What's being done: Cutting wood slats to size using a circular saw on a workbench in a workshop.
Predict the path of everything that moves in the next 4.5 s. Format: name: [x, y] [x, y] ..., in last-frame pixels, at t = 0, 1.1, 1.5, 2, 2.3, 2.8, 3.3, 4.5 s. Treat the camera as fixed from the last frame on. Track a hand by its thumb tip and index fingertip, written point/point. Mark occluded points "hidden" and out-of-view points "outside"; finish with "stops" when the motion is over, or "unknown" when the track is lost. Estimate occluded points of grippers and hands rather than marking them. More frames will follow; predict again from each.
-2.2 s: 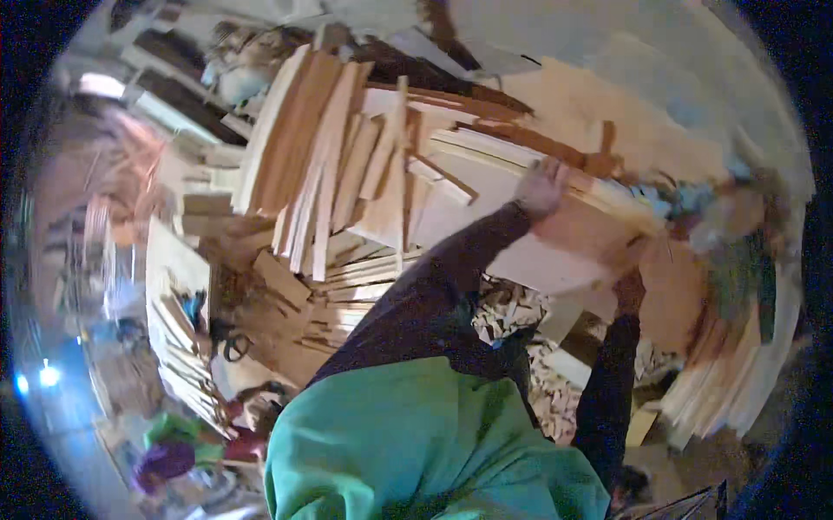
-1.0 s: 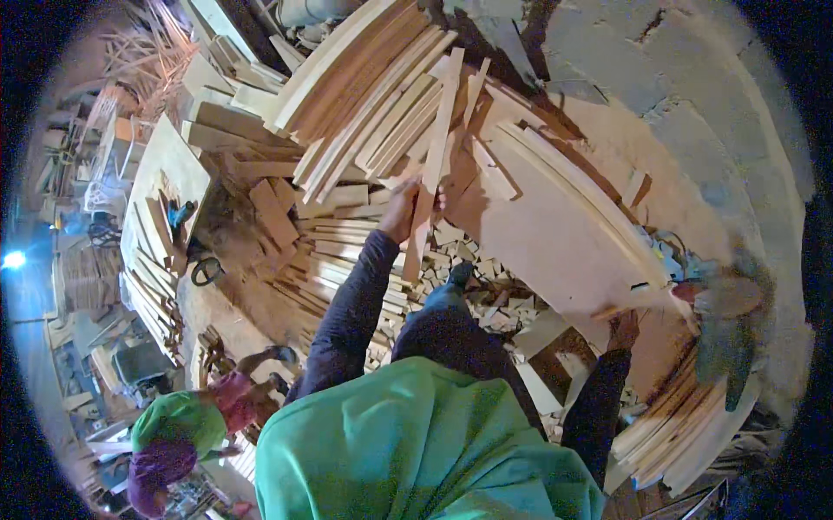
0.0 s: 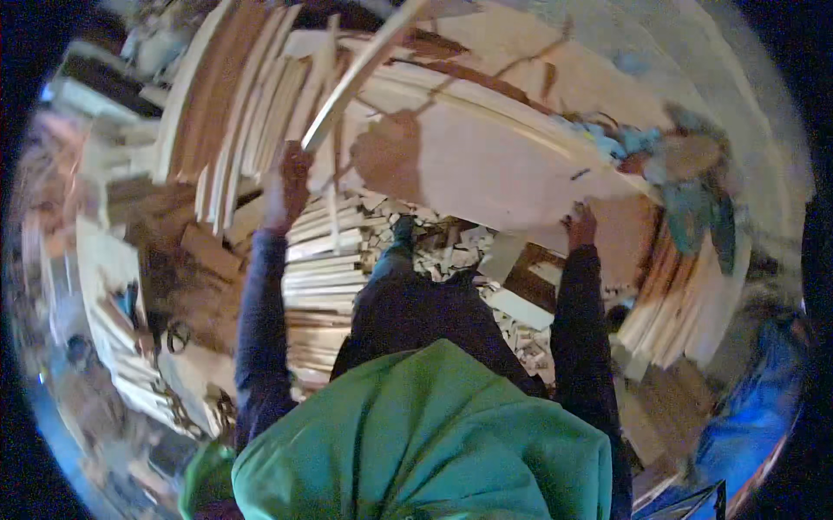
bundle of long wooden slats: [501, 114] [511, 107] [519, 119] [521, 117] [513, 117] [525, 118] [520, 116] [503, 115]
short wooden guide block: [575, 218] [550, 190] [558, 187] [562, 184] [560, 186] [562, 185] [560, 186] [609, 214]
left hand: [294, 170]/[292, 157] [439, 101]/[442, 89] [497, 133]/[519, 107] [508, 133]/[533, 120] [499, 132]/[523, 119] [502, 130]/[528, 120] [513, 137]/[535, 113] [521, 137]/[535, 106]
right hand: [557, 199]/[561, 186] [546, 192]/[556, 182] [548, 180]/[568, 170] [551, 177]/[575, 169] [552, 178]/[573, 170] [549, 176]/[572, 171] [546, 176]/[567, 170] [582, 253]/[592, 255]

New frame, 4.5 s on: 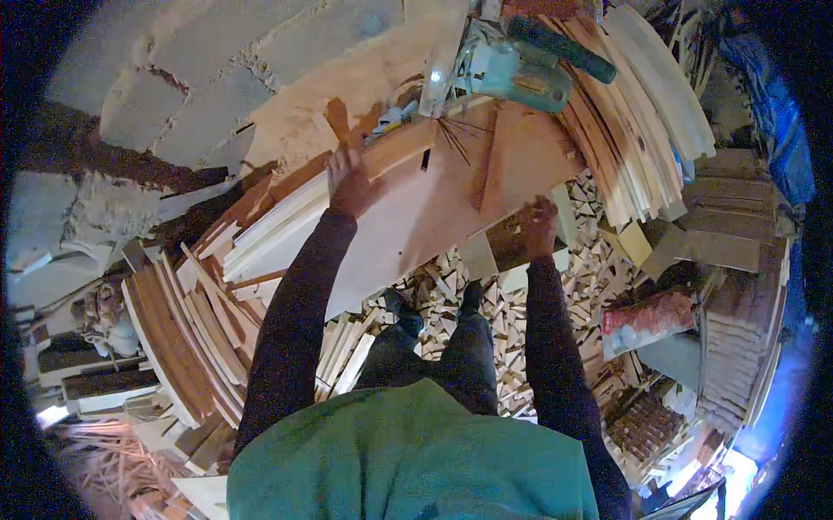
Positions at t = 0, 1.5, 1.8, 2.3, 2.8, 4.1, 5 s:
teal circular chop saw: [495, 68] [499, 68] [508, 66] [492, 68] [484, 81] [488, 115] [484, 67]
left hand: [375, 176]/[356, 146] [367, 180]/[357, 139] [375, 175]/[368, 138] [365, 176]/[357, 137] [365, 174]/[356, 137] [371, 176]/[357, 136] [302, 223]/[287, 204]
right hand: [522, 203]/[533, 195] [525, 23]/[519, 13] [539, 26]/[536, 18] [519, 30]/[507, 13] [502, 72]/[508, 46] [472, 159]/[507, 139] [546, 65]/[526, 24]

